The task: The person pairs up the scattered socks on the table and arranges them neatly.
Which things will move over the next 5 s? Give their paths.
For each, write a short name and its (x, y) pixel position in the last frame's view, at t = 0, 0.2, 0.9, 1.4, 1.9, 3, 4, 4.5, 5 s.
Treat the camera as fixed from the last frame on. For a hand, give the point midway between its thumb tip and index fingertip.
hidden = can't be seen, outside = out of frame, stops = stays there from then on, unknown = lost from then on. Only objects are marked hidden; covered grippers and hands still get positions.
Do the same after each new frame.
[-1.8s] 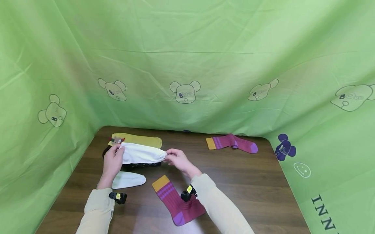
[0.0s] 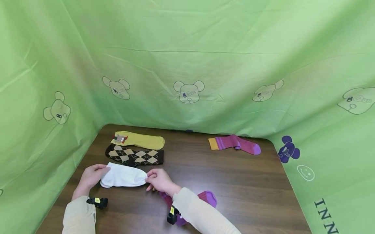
left hand: (109, 168) (108, 169) (107, 177) (110, 175) (111, 174) (129, 152) (152, 154) (158, 157) (163, 160)
right hand: (147, 180) (145, 183) (145, 180) (145, 179) (145, 180) (162, 161) (179, 157) (186, 157) (192, 159)

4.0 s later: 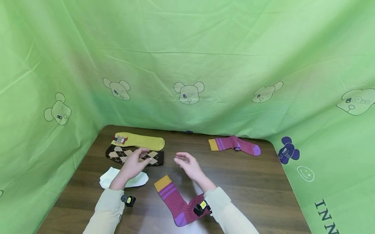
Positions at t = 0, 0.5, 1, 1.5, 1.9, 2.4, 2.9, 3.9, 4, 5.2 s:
left hand: (153, 155) (158, 158) (163, 161) (166, 164) (168, 167) (172, 174) (174, 184) (172, 188) stops
right hand: (179, 157) (186, 158) (192, 159) (197, 160) (201, 163) (206, 167) (207, 174) (207, 195) (207, 196) (208, 200)

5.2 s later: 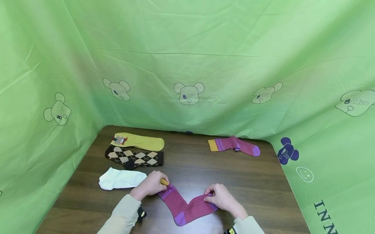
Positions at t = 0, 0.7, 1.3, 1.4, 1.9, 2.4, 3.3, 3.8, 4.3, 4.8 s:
magenta sock with orange cuff: (182, 207) (183, 199) (180, 191) (180, 191) (177, 187) (174, 183) (164, 179) (154, 185) (139, 192) (126, 200)
left hand: (170, 188) (169, 180) (161, 175) (160, 175) (156, 172) (150, 168) (141, 165) (129, 169) (111, 178) (98, 185)
right hand: (208, 200) (210, 193) (210, 193) (210, 194) (212, 193) (212, 189) (200, 185) (190, 188) (176, 194) (164, 200)

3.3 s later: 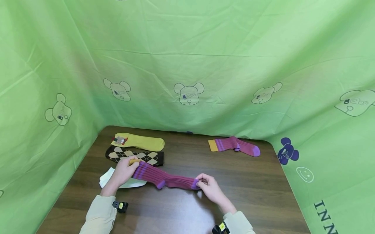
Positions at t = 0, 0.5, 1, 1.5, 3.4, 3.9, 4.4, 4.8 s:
magenta sock with orange cuff: (164, 179) (154, 185) (140, 192) (128, 199) (123, 202) (123, 199) stops
left hand: (141, 165) (130, 169) (111, 178) (98, 184) unknown
right hand: (200, 185) (190, 188) (176, 194) (164, 200) (163, 195) (165, 187) (174, 177) (180, 173)

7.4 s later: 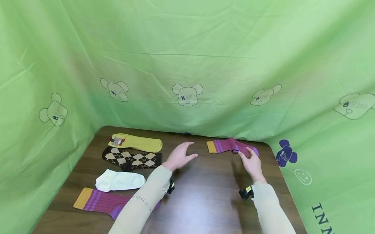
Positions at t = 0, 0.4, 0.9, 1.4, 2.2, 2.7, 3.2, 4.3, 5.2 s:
magenta sock with orange cuff: (233, 145) (233, 145) (233, 145) (229, 151) (219, 165) (218, 167) (216, 175) (212, 182) (213, 183)
left hand: (199, 149) (205, 148) (208, 153) (208, 155) (210, 162) (208, 164) (203, 170) (195, 169) (192, 173)
right hand: (249, 150) (254, 150) (248, 154) (249, 157) (238, 167) (238, 167) (235, 171) (237, 170) (238, 174)

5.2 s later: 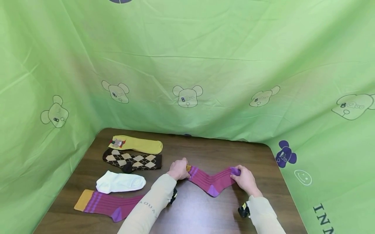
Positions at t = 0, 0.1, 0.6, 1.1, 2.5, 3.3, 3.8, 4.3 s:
magenta sock with orange cuff: (213, 183) (213, 184) (213, 183) (213, 183) (198, 174) (192, 168) (186, 167) (176, 168)
left hand: (192, 174) (192, 175) (192, 176) (192, 176) (177, 159) (166, 154) (160, 154) (149, 154)
right hand: (238, 175) (238, 175) (238, 174) (237, 174) (233, 171) (231, 175) (225, 171) (215, 173)

